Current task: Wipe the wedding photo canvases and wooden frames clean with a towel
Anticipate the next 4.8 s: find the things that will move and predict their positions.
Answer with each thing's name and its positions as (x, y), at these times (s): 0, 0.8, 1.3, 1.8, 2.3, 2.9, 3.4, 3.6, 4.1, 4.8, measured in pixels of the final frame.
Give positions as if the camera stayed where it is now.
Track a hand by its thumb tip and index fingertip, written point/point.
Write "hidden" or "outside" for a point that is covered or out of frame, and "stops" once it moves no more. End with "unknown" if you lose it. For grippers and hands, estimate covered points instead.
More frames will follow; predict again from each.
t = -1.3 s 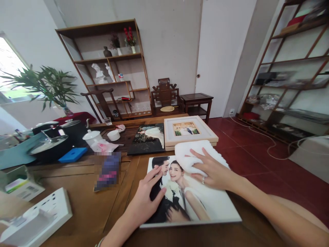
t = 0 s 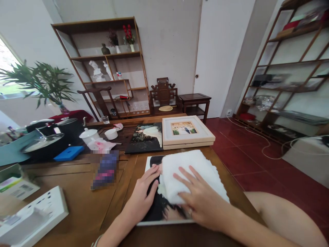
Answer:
white towel: (191, 178) (185, 159) (195, 210) (183, 159) (198, 209) (189, 164) (192, 204) (213, 189) (167, 159) (209, 171)
left hand: (157, 182)/(162, 172) (156, 182)/(163, 173) (156, 181)/(162, 172) (157, 182)/(164, 173) (156, 181)/(162, 172) (154, 178)/(156, 165) (156, 179)/(158, 167) (160, 183)/(163, 171) (161, 183)/(166, 177) (161, 182)/(164, 173)
right hand: (179, 205)/(177, 199) (175, 174)/(170, 172) (177, 236)/(166, 218) (171, 174)/(168, 173) (184, 238)/(168, 224) (176, 179)/(170, 176) (192, 234)/outside (219, 218)/(209, 221) (154, 170)/(154, 172) (207, 190)/(198, 190)

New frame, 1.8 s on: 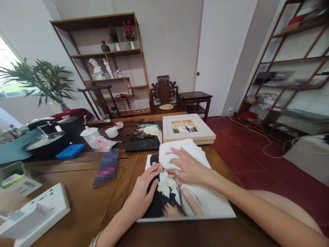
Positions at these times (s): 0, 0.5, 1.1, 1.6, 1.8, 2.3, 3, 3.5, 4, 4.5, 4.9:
white towel: (184, 157) (199, 207) (190, 162) (192, 201) (214, 187) (168, 157) (210, 169) (204, 172) (206, 169) (210, 181) (198, 155)
left hand: (158, 180)/(164, 171) (157, 179)/(163, 170) (155, 176)/(157, 163) (157, 177)/(159, 165) (161, 180)/(164, 168) (162, 181)/(166, 175) (162, 180)/(165, 170) (163, 183)/(164, 168) stops
right hand: (172, 172)/(169, 170) (184, 234)/(169, 220) (177, 177)/(170, 174) (192, 231)/(187, 244) (220, 216)/(209, 219) (155, 167)/(155, 170) (207, 188)/(199, 188) (208, 193)/(197, 193) (204, 189)/(195, 189) (214, 206)/(204, 206) (193, 168)/(186, 167)

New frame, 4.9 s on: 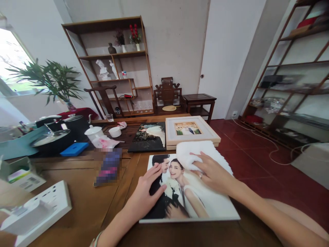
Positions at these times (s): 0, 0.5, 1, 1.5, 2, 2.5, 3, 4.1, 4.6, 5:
white towel: (202, 158) (212, 205) (196, 159) (207, 199) (192, 163) (195, 190) (191, 168) (194, 178) (184, 172) (186, 176)
left hand: (164, 185)/(165, 170) (163, 185)/(164, 170) (163, 186)/(164, 171) (164, 186)/(165, 170) (163, 184)/(165, 170) (159, 180)/(165, 168) (159, 179)/(164, 168) (157, 177)/(161, 166) stops
right hand: (196, 172)/(189, 171) (213, 235)/(195, 232) (191, 172)/(181, 170) (206, 230)/(188, 224) (184, 181)/(176, 178) (187, 218)/(177, 211) (179, 186)/(174, 183) (182, 200)/(176, 199) (175, 189)/(171, 191) (177, 201)/(170, 197)

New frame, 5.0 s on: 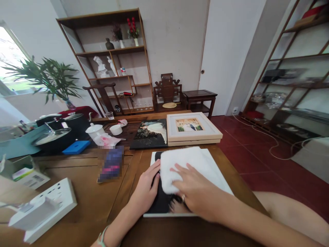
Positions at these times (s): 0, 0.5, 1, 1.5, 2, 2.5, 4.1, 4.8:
white towel: (189, 172) (193, 167) (185, 199) (208, 163) (174, 152) (215, 159) hidden (216, 180)
left hand: (159, 174)/(165, 164) (159, 174)/(165, 164) (154, 172)/(159, 157) (165, 178)/(170, 167) stops
right hand: (181, 195)/(173, 191) (187, 185)/(179, 184) (169, 235)/(172, 233) (194, 179)/(192, 180) (164, 162)/(161, 166) (207, 171)/(203, 173) unknown

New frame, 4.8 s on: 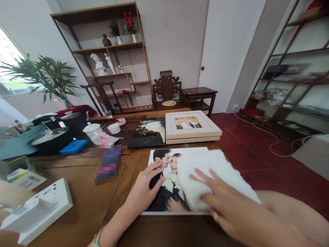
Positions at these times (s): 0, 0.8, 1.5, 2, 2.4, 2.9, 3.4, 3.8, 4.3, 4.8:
white towel: (214, 180) (205, 153) (201, 165) (204, 176) (198, 170) (199, 161) (195, 165) (194, 154) (194, 180) (193, 160)
right hand: (214, 209)/(201, 210) (203, 167)/(190, 164) (199, 184)/(186, 182) (200, 200)/(187, 201) (205, 194)/(188, 192) (200, 182)/(189, 182) (198, 186)/(185, 187) (194, 171)/(183, 172) (198, 205)/(183, 206) (190, 180)/(180, 182)

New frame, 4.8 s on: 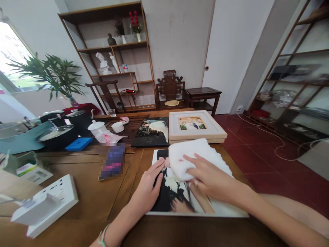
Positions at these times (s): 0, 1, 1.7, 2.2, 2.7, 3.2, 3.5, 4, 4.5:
white towel: (198, 161) (191, 155) (195, 165) (195, 163) (197, 181) (187, 173) (193, 202) (193, 151) (200, 151)
left hand: (162, 174)/(168, 163) (162, 173)/(168, 163) (160, 173)/(167, 163) (160, 173)/(166, 162) (161, 171)/(165, 161) (157, 170)/(158, 154) (158, 170)/(165, 161) (166, 176)/(171, 167) (166, 176)/(171, 167)
right hand: (195, 181)/(185, 182) (188, 172)/(180, 174) (193, 183)/(183, 184) (191, 183)/(181, 184) (198, 206)/(186, 208) (188, 198)/(177, 197) (192, 238)/(183, 241) (188, 165)/(181, 168) (199, 164)/(188, 164)

